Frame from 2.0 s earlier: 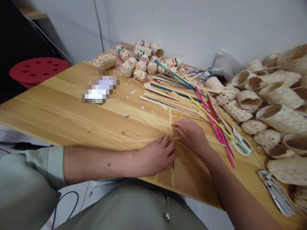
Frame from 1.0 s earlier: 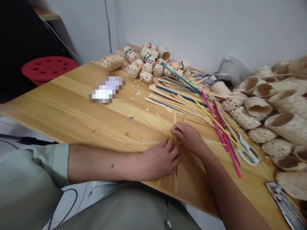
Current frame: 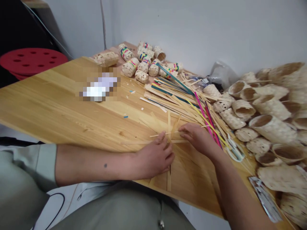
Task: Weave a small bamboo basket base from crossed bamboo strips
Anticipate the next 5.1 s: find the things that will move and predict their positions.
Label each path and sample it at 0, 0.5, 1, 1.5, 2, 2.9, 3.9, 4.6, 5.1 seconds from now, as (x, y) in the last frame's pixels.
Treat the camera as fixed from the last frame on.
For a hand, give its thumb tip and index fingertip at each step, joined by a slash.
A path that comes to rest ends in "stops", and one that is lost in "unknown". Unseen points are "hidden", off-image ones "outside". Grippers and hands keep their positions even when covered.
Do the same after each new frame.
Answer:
thin bamboo weaving strip: (179, 132) (185, 134) (190, 136) (188, 137) (178, 135) stops
left hand: (171, 167)/(173, 154) (171, 167)/(171, 157) (169, 167)/(171, 157) (169, 168)/(170, 158) (171, 163)/(171, 155) (168, 141)/(170, 137) (165, 133)/(167, 132) (164, 133)/(167, 132) (165, 138)/(167, 134)
right hand: (182, 133)/(179, 133) (181, 134)/(180, 135) (180, 133)/(177, 135) (180, 136)/(177, 138) (183, 145)/(182, 144) (183, 141)/(182, 137) (187, 152)/(190, 151) (189, 150)/(191, 150) (186, 152)/(188, 149)

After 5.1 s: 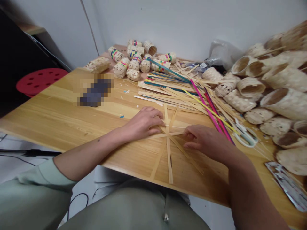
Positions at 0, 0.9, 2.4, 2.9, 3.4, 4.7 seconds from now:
left hand: (162, 131)/(164, 127) (153, 115)/(159, 116) (150, 111)/(157, 112) (153, 121)/(160, 125) (156, 138)/(155, 142) (160, 156)/(156, 157)
right hand: (187, 143)/(188, 140) (193, 125)/(199, 131) (188, 141)/(178, 142) stops

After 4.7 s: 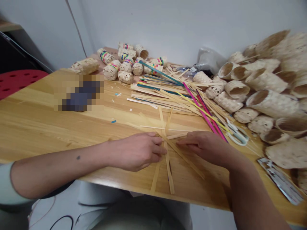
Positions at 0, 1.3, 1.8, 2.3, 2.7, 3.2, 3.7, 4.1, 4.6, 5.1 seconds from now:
left hand: (158, 164)/(153, 165) (157, 163)/(153, 166) (156, 163)/(153, 165) (157, 144)/(159, 148) (155, 132)/(156, 129) (157, 132)/(157, 131) (157, 134)/(156, 133) (160, 138)/(156, 133) (162, 140)/(162, 134) (161, 139)/(159, 136)
right hand: (185, 144)/(177, 146) (177, 145)/(171, 147) (176, 145)/(171, 146) (175, 144)/(169, 146) (175, 143)/(171, 146) (173, 139)/(166, 127) (173, 140)/(164, 131) (172, 139)/(162, 135) (173, 140)/(168, 133) (173, 140)/(172, 134)

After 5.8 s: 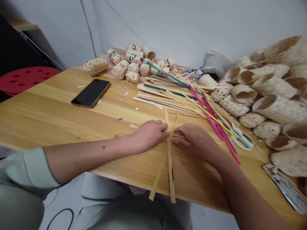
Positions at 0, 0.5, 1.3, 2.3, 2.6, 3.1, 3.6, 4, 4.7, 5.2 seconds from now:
thin bamboo weaving strip: (181, 136) (180, 135) (180, 137) (181, 138) (184, 139) (184, 140) (184, 143) (184, 141) (187, 138) (183, 144)
left hand: (166, 137)/(162, 137) (166, 140)/(162, 137) (169, 136)/(171, 136) (169, 141)/(172, 142) (172, 141)/(167, 142) (172, 141)/(168, 142) (171, 141)/(170, 142) (167, 141)/(173, 142) stops
right hand: (176, 139)/(176, 135) (193, 134)/(188, 131) (196, 158)/(191, 152) (198, 144)/(194, 145) (203, 146)/(203, 151) (198, 148)/(202, 154) (208, 162)/(212, 164) (211, 159)/(210, 161) (212, 155)/(215, 159) (204, 168)/(209, 173)

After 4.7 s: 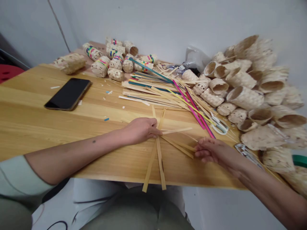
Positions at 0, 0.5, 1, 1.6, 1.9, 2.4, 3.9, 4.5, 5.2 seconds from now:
thin bamboo weaving strip: (175, 131) (172, 137) (176, 135) (168, 140) (170, 138) (172, 140) (168, 136) (169, 142) (169, 144)
right hand: (196, 142)/(198, 146) (190, 155)/(195, 159) (189, 164)/(183, 155) (171, 160)/(158, 154) (173, 152)/(166, 150) (184, 155)/(172, 151) (172, 140)/(168, 139) (177, 154)/(169, 152) (172, 155)/(169, 155)

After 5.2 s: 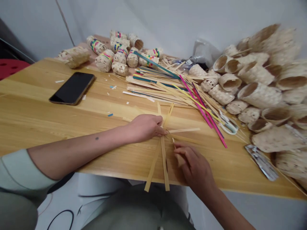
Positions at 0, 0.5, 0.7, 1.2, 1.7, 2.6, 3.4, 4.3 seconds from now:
thin bamboo weaving strip: (174, 142) (174, 141) (174, 140) (166, 137) (168, 140) (163, 142) stops
left hand: (164, 134)/(165, 135) (162, 135)/(167, 134) (162, 134)/(165, 133) (165, 137)/(162, 135) (164, 136)/(162, 134) (163, 133)/(170, 126) (154, 120)/(158, 121) (159, 128)/(159, 129)
right hand: (178, 154)/(175, 154) (182, 146)/(173, 142) (179, 144)/(172, 142) (171, 137)/(165, 135) (169, 139)/(164, 138) (167, 153)/(160, 144) (170, 147)/(162, 144) (169, 142)/(165, 143)

